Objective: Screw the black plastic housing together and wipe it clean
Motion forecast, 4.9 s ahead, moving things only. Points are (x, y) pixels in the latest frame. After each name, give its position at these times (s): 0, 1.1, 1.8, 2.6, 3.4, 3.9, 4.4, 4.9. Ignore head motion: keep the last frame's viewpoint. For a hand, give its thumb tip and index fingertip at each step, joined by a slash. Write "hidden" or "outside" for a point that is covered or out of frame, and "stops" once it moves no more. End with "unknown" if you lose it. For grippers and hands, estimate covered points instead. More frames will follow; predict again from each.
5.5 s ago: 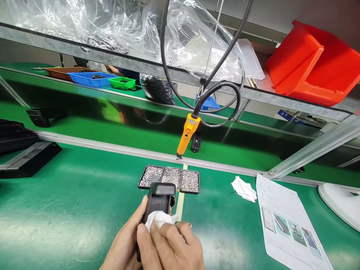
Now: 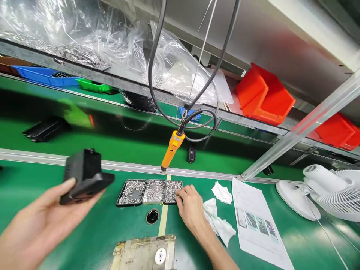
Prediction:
black plastic housing: (85, 178) (114, 197) (114, 201) (163, 228) (159, 256) (157, 261) (158, 260) (158, 257)
left hand: (78, 185)/(89, 173) (112, 199)/(118, 186) (114, 205)/(122, 192) (146, 240)/(149, 200) outside/(147, 233) outside/(145, 237) outside/(146, 239) (128, 257)/(141, 221)
right hand: (179, 197)/(176, 196) (170, 264)/(160, 256) (179, 248)/(168, 241) (184, 246)/(188, 211) outside/(179, 238) (181, 269)/(177, 241) outside/(179, 237) (198, 244)/(186, 224)

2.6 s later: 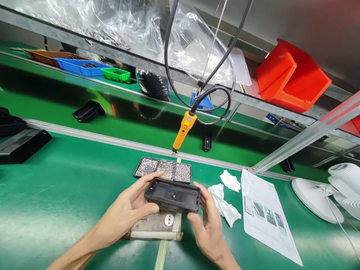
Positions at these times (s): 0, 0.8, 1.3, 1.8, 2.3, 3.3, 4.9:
black plastic housing: (173, 196) (168, 219) (167, 221) (168, 220) (170, 216) stops
left hand: (158, 201)/(161, 172) (150, 230)/(159, 200) (146, 232)/(157, 203) (147, 234)/(158, 205) (143, 216)/(154, 190) (173, 173)/(173, 173) (146, 226)/(166, 220)
right hand: (191, 213)/(196, 186) (186, 236)/(187, 209) (187, 235)/(184, 212) (191, 236)/(186, 208) (203, 216)/(193, 199) (201, 186)/(191, 190) (198, 186)/(189, 190)

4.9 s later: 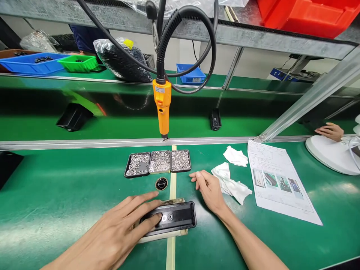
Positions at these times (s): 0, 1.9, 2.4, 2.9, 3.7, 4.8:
orange electric screwdriver: (163, 106) (163, 106) (163, 106) (163, 106) (171, 134) hidden
small silver screw: hidden hidden (145, 178) (135, 180) hidden hidden
left hand: (143, 231)/(165, 219) (143, 159)/(142, 163) (142, 176)/(143, 180) (130, 177)/(141, 174) (147, 184)/(152, 185) unknown

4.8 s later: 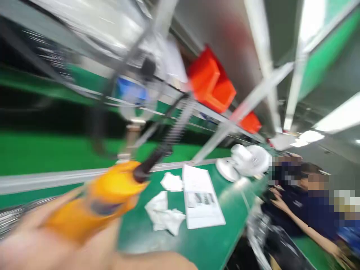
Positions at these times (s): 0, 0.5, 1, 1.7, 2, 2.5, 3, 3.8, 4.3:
orange electric screwdriver: hidden hidden (105, 203) (55, 211) (51, 213) (69, 213) hidden hidden hidden
small silver screw: hidden hidden hidden (44, 256) (46, 256) outside outside outside outside

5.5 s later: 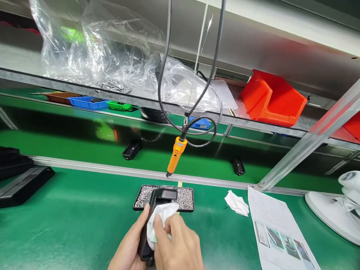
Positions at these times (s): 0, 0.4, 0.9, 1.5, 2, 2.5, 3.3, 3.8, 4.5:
large white wiping cloth: (161, 221) (159, 220) (153, 227) (153, 231) (155, 224) (151, 236) (157, 225) (155, 226) (158, 224)
left hand: (156, 210)/(162, 206) (149, 209)/(158, 207) (149, 210)/(159, 213) (147, 210)/(159, 212) (147, 210)/(157, 211) (147, 210)/(157, 216) (147, 212)/(156, 216) (145, 210)/(155, 213) (146, 210)/(156, 212)
right hand: (165, 229)/(157, 218) (159, 229)/(153, 220) (155, 239)/(147, 239) (155, 239)/(150, 226) (152, 238)/(151, 219) (149, 246)/(148, 226) (155, 239)/(154, 218) (155, 240)/(150, 225) (154, 242)/(148, 227)

